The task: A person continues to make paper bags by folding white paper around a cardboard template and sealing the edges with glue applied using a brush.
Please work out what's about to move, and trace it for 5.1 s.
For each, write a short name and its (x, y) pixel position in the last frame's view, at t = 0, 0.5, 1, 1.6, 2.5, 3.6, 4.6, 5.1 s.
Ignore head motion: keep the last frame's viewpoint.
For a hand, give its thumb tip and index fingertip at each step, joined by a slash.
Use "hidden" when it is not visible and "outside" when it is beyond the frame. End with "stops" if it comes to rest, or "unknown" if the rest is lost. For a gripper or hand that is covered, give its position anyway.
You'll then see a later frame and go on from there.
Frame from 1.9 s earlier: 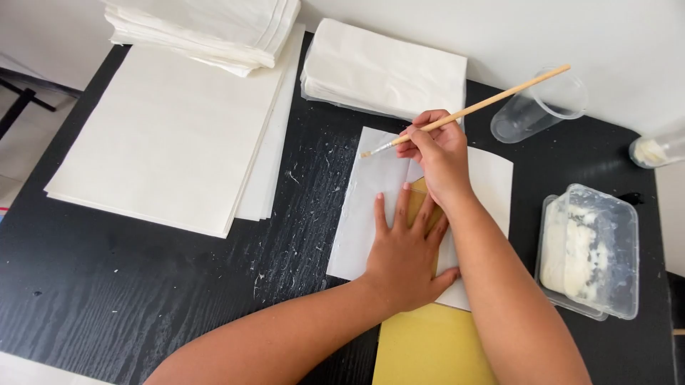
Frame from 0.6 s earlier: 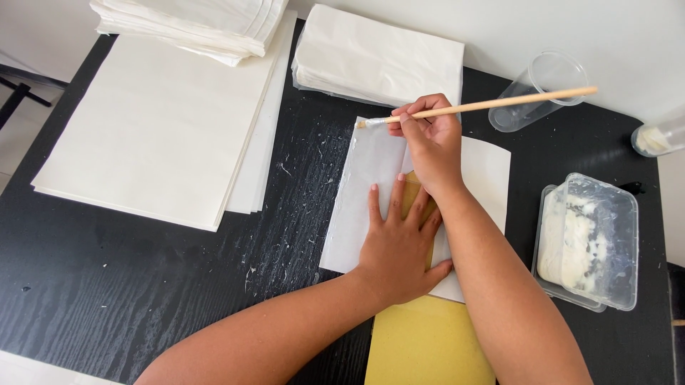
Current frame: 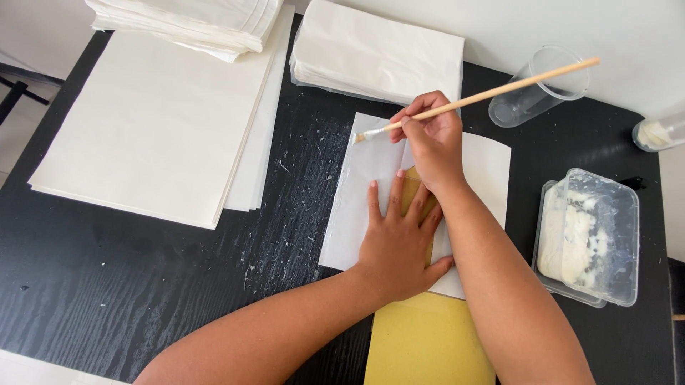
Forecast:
right hand: (402, 119)/(410, 112) (406, 107)/(413, 103) (408, 111)/(420, 100) (407, 110)/(414, 101) (412, 109)/(423, 100) (406, 110)/(411, 104) (403, 105)/(412, 104) (406, 101)/(416, 100)

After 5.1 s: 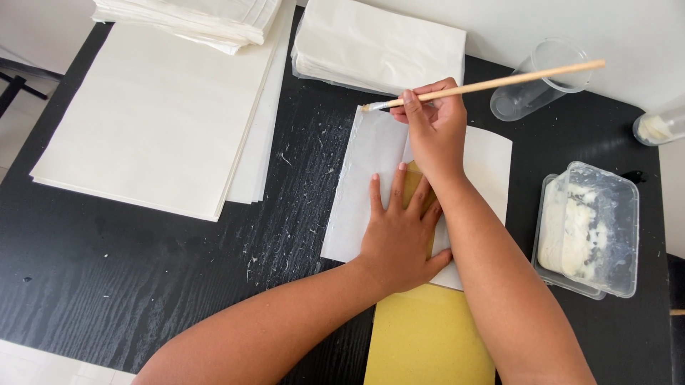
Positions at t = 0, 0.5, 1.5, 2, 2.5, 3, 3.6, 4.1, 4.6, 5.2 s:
wooden glue brush: (483, 86) (474, 126) (517, 126) (662, 223) (636, 222) (635, 244) (650, 237) stops
left hand: (448, 253)/(442, 193) (448, 254)/(442, 194) (458, 256)/(443, 196) (470, 269)/(455, 203) (459, 265)/(455, 202) (466, 267)/(453, 198) (465, 265)/(456, 205) (447, 217)/(439, 177) (420, 137)/(408, 103) (411, 123)/(399, 98)
right hand: (408, 94)/(418, 93) (393, 121)/(400, 121) (439, 87)/(424, 78) (627, 211)/(620, 164) (610, 218)/(618, 186) (597, 211)/(631, 186) (474, 202)/(487, 169) (466, 193)/(484, 163) stops

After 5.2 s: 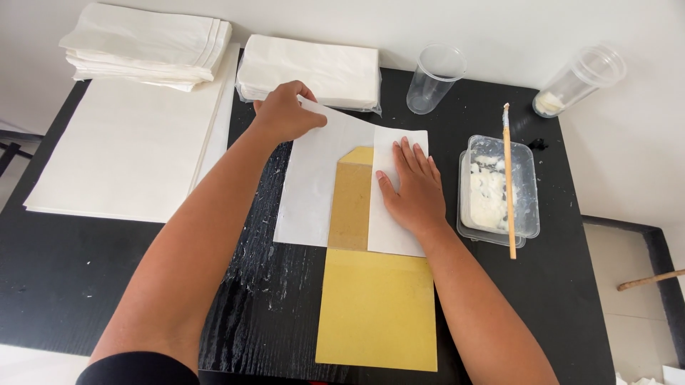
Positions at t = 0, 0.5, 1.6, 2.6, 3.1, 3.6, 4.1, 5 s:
white paper sheet (paper bag): (355, 187) (356, 184) (379, 184) stops
left hand: (323, 123)/(313, 106) (329, 135)/(301, 115) (339, 236)/(350, 190) (371, 256)/(380, 212) (374, 248)/(380, 224) (370, 206)/(377, 183) (385, 185)/(384, 155) (395, 167)/(389, 133)
right hand: (379, 173)/(394, 147) (376, 170)/(393, 145) (384, 168)/(393, 145) (391, 170)/(391, 144) (390, 170)/(390, 143) (391, 170)/(398, 135) (401, 167)/(407, 142) (403, 166)/(409, 140)

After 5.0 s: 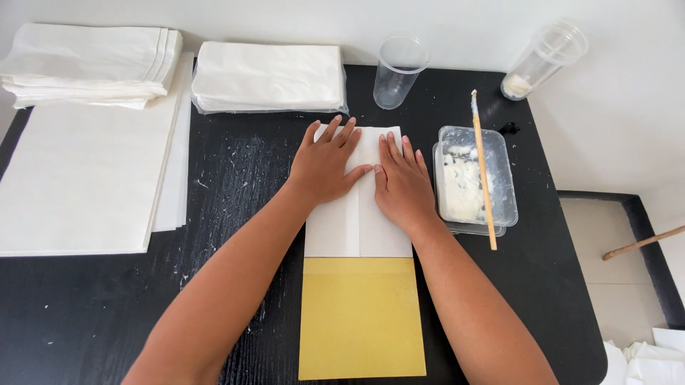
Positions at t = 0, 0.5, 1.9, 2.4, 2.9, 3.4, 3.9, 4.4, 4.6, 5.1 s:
left hand: (369, 168)/(360, 134) (355, 300)/(358, 252) (351, 285)/(359, 247) (359, 253)/(362, 218) (370, 176)/(364, 142) (362, 208)/(360, 169) (364, 204)/(358, 173) (359, 286)/(357, 240) (350, 278)/(353, 244) (362, 166)/(362, 145)

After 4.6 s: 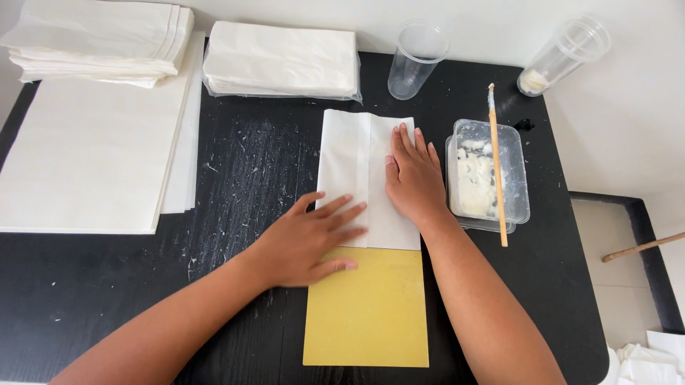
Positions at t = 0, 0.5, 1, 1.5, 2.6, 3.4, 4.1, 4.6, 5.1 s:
left hand: (360, 267)/(362, 234) (374, 155)/(374, 133) (364, 239)/(371, 199) (367, 202)/(370, 170) (364, 157)/(369, 133) (380, 169)/(374, 123) (379, 175)/(376, 112) (370, 271)/(374, 215) (343, 159)/(343, 148)
right hand: (390, 158)/(393, 132) (390, 159)/(394, 133) (391, 157)/(395, 130) (390, 157)/(394, 130) (405, 149)/(424, 118) (394, 153)/(398, 128) (394, 153)/(397, 129) (394, 153)/(397, 130) (389, 154)/(381, 139)

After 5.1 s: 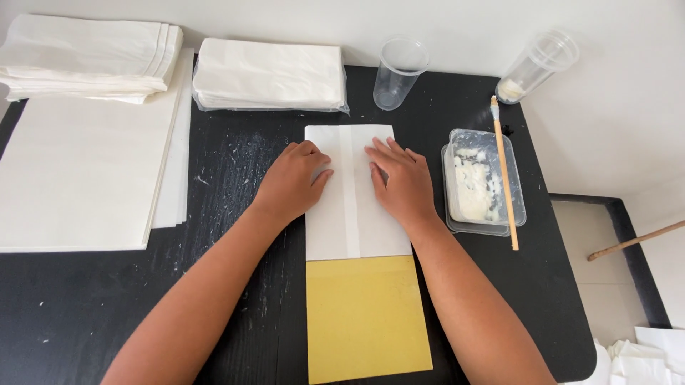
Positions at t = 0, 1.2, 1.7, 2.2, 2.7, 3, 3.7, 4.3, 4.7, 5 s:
left hand: (327, 172)/(327, 161) (353, 169)/(347, 142) (335, 158)/(326, 142) (331, 161)/(318, 149) (331, 160)/(321, 140) (332, 158)/(333, 143) (327, 170)/(340, 158) (336, 173)/(340, 166) (350, 165)/(353, 159) (369, 172)/(369, 161)
right hand: (373, 166)/(365, 151) (374, 164)/(372, 158) (371, 161)/(374, 147) (372, 159)/(381, 150) (374, 154)/(384, 144) (370, 159)/(374, 142) (387, 182)/(373, 144) (380, 174)/(371, 138) (376, 177)/(382, 134) (372, 175)/(386, 131)

